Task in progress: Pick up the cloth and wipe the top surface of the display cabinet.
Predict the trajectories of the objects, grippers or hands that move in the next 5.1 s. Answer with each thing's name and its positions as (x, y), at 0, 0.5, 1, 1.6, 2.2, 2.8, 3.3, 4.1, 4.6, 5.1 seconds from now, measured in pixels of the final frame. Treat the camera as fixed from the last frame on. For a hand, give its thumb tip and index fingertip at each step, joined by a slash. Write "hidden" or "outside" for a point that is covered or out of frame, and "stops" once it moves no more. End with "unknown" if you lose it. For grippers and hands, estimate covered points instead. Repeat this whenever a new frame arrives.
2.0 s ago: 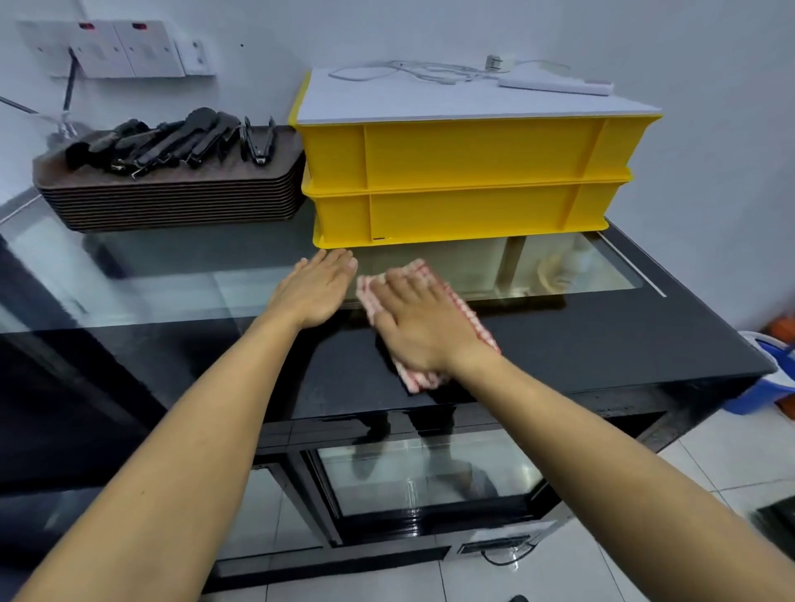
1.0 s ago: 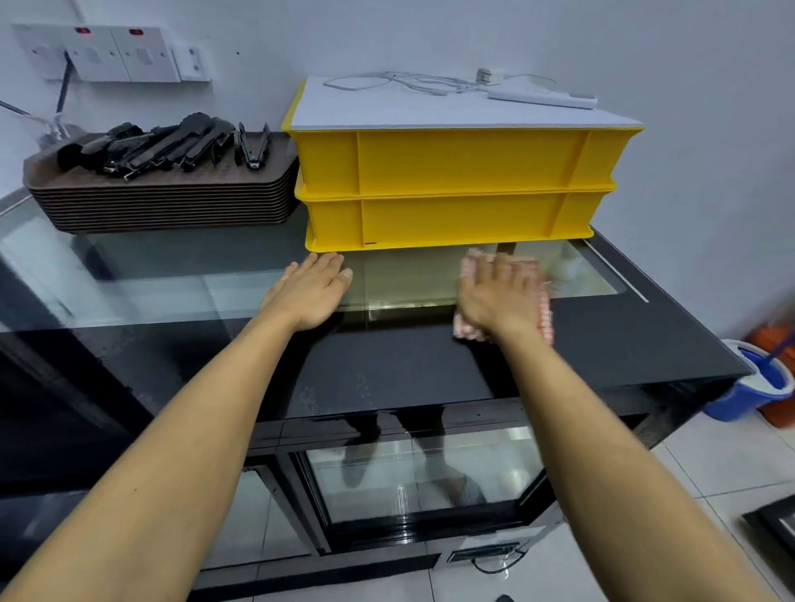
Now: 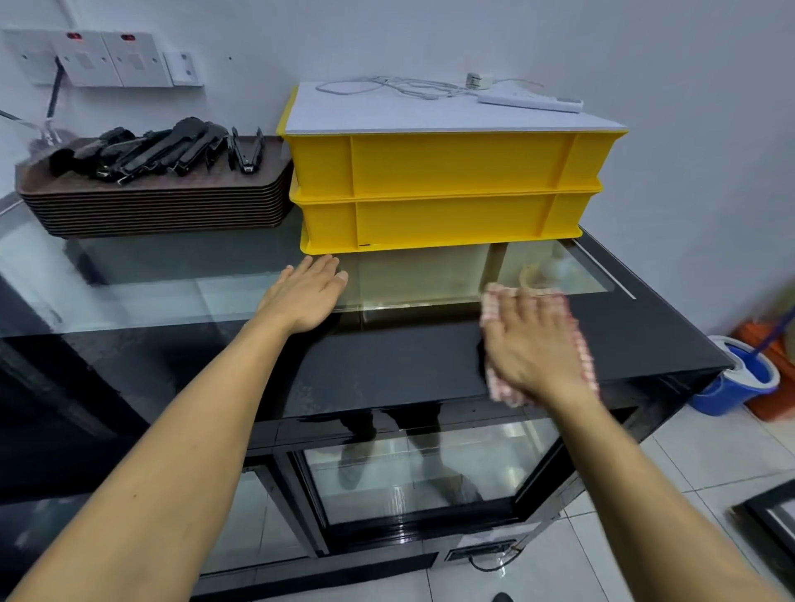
red and white checked cloth: (538, 345) (557, 334) (497, 325) (455, 323) (437, 326) (463, 309) (463, 364) (496, 338) (487, 308) (327, 315)
left hand: (340, 273)/(332, 256) (340, 274)/(332, 256) (336, 269)/(329, 255) (311, 269)/(312, 253) (292, 273)/(301, 254) (284, 267)/(295, 249) (284, 268)/(293, 248) (285, 270)/(293, 250) (285, 270)/(293, 249) (280, 257)/(285, 248)
right hand: (504, 309)/(511, 283) (522, 305)/(525, 279) (460, 301)/(456, 274) (415, 305)/(404, 278) (398, 310)/(388, 281) (428, 289)/(428, 263) (427, 347)/(431, 306) (457, 306)/(470, 282) (452, 283)/(454, 262) (283, 299)/(289, 271)

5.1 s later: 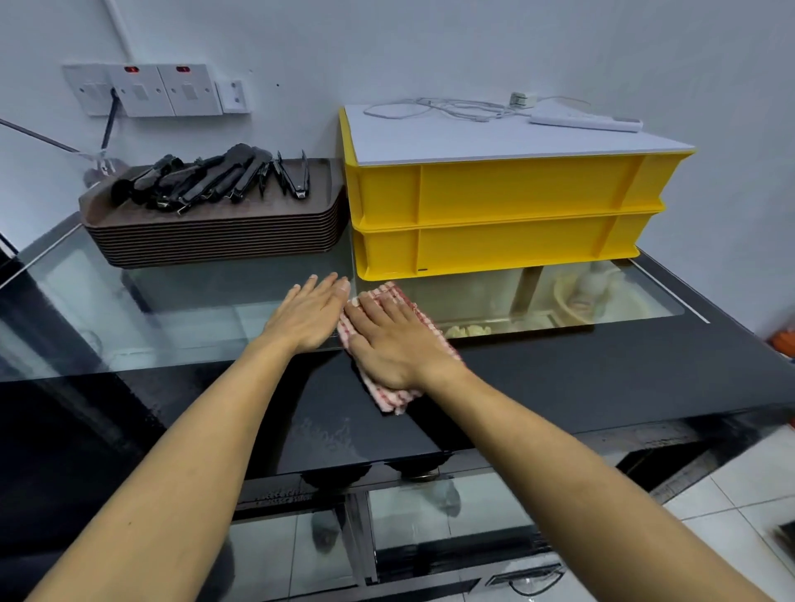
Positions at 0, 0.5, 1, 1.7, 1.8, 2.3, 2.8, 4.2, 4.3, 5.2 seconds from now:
red and white checked cloth: (395, 345) (406, 347) (464, 324) (420, 370) (441, 402) (421, 343) (464, 325) (474, 328) (418, 338) (416, 399)
left hand: (344, 286)/(342, 275) (343, 290)/(342, 274) (349, 287)/(344, 276) (340, 295)/(345, 277) (335, 298)/(340, 278) (328, 295)/(326, 274) (322, 293)/(323, 272) (314, 292)/(322, 272) stops
right hand: (354, 330)/(353, 299) (369, 321)/(379, 293) (422, 298)/(435, 278) (377, 349)/(373, 313) (393, 396)/(376, 351) (384, 317)/(393, 290) (421, 302)/(430, 277) (443, 306)/(431, 278) (382, 321)/(372, 290) (372, 376)/(365, 338)

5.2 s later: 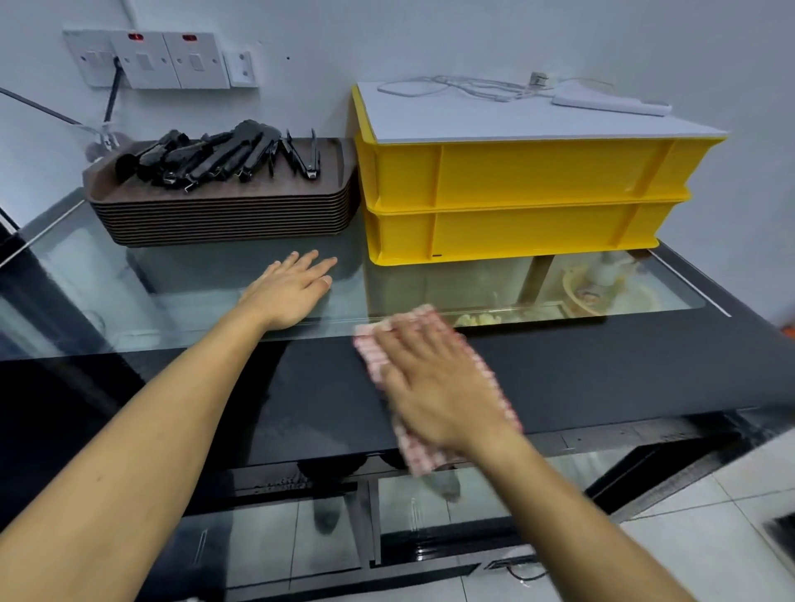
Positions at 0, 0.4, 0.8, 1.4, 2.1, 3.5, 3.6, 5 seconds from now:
red and white checked cloth: (432, 387) (513, 306) (386, 389) (330, 343) (329, 283) (340, 280) (333, 308) (402, 332)
left hand: (324, 276)/(332, 256) (320, 275)/(318, 252) (301, 275)/(307, 254) (274, 272)/(283, 253) (266, 253)/(264, 246) (265, 267)/(267, 246) (264, 267)/(267, 244) (264, 273)/(266, 251)
right hand: (388, 362)/(380, 324) (486, 276)/(507, 263) (338, 379)/(325, 335) (284, 336)/(275, 300) (289, 268)/(297, 245) (308, 268)/(321, 244) (296, 291)/(310, 264) (359, 310)/(377, 283)

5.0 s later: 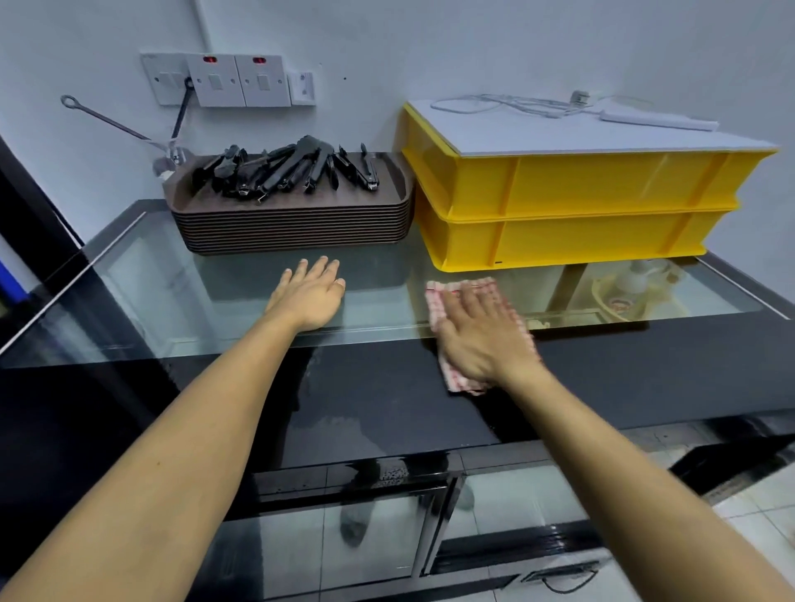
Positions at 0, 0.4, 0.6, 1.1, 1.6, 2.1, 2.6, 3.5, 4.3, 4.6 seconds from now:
red and white checked cloth: (478, 334) (484, 345) (415, 373) (414, 388) (411, 370) (403, 294) (416, 294) (358, 359) (412, 337) (350, 423)
left hand: (337, 278)/(333, 258) (338, 278)/(334, 258) (336, 279)/(332, 258) (337, 279)/(333, 258) (335, 278)/(333, 257) (334, 269)/(334, 258) (302, 278)/(305, 258) (294, 264)/(304, 258) stops
right hand: (442, 312)/(448, 288) (447, 323)/(449, 293) (376, 355)/(372, 315) (375, 375)/(362, 334) (373, 359)/(361, 320) (375, 282)/(376, 258) (382, 279)/(385, 256) (324, 358)/(303, 324) (377, 333)/(357, 301) (318, 442)/(278, 401)

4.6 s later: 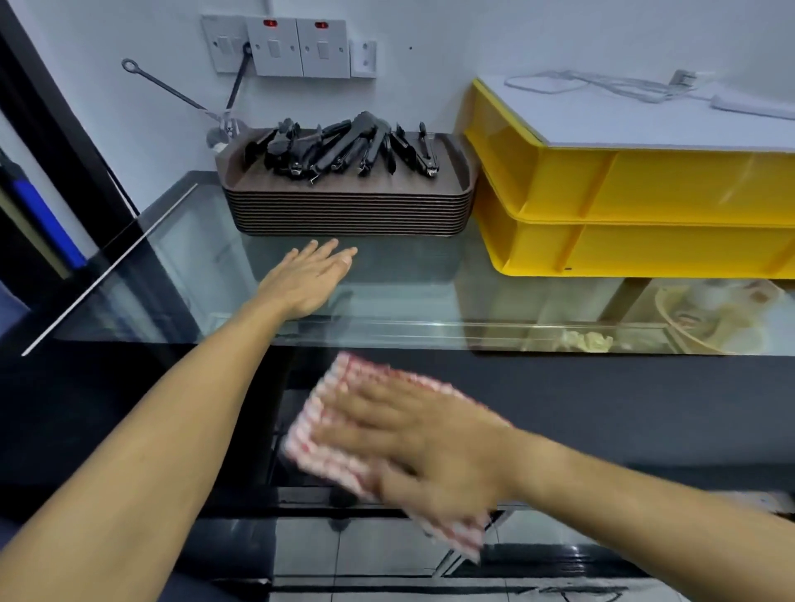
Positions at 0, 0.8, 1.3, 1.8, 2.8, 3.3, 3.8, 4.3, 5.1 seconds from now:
red and white checked cloth: (400, 444) (485, 340) (406, 409) (396, 417) (363, 304) (366, 292) (403, 280) (451, 277) (352, 312)
left hand: (344, 259)/(352, 245) (330, 262)/(339, 241) (322, 259)/(334, 241) (324, 264)/(333, 244) (318, 244)/(319, 236) (303, 256)/(314, 238) (299, 258)/(308, 238) (299, 258)/(307, 237) (286, 256)/(302, 240)
right hand: (365, 462)/(324, 411) (447, 324)/(437, 288) (368, 402)/(361, 347) (357, 393)/(356, 341) (324, 290)/(330, 260) (331, 273)/(345, 247) (366, 263)/(384, 239) (419, 259)/(435, 238) (319, 297)/(323, 266)

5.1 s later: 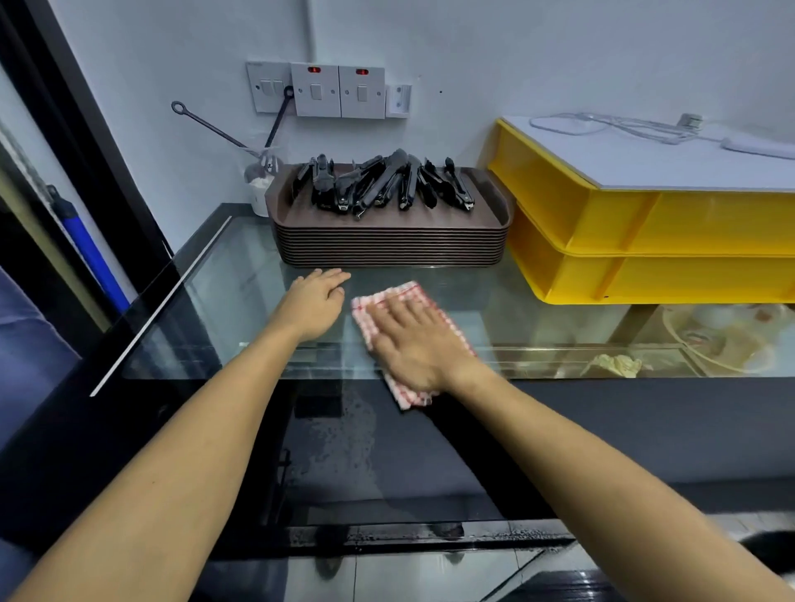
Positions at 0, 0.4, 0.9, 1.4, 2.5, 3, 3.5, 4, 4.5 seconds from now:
red and white checked cloth: (409, 343) (491, 340) (514, 394) (501, 439) (435, 456) (417, 316) (455, 326) (464, 383) (389, 451)
left hand: (335, 288)/(346, 272) (338, 289)/(346, 273) (337, 290)/(346, 273) (338, 291)/(345, 274) (339, 289)/(323, 271) (327, 295)/(333, 274) (322, 291)/(333, 274) (322, 286)/(328, 272) (316, 292)/(322, 272)
right hand: (379, 329)/(377, 298) (460, 324)/(455, 293) (474, 380)/(456, 340) (470, 430)/(437, 383) (410, 461)/(376, 411) (379, 301)/(390, 276) (420, 312)/(420, 283) (435, 375)/(414, 339) (367, 463)/(329, 421)

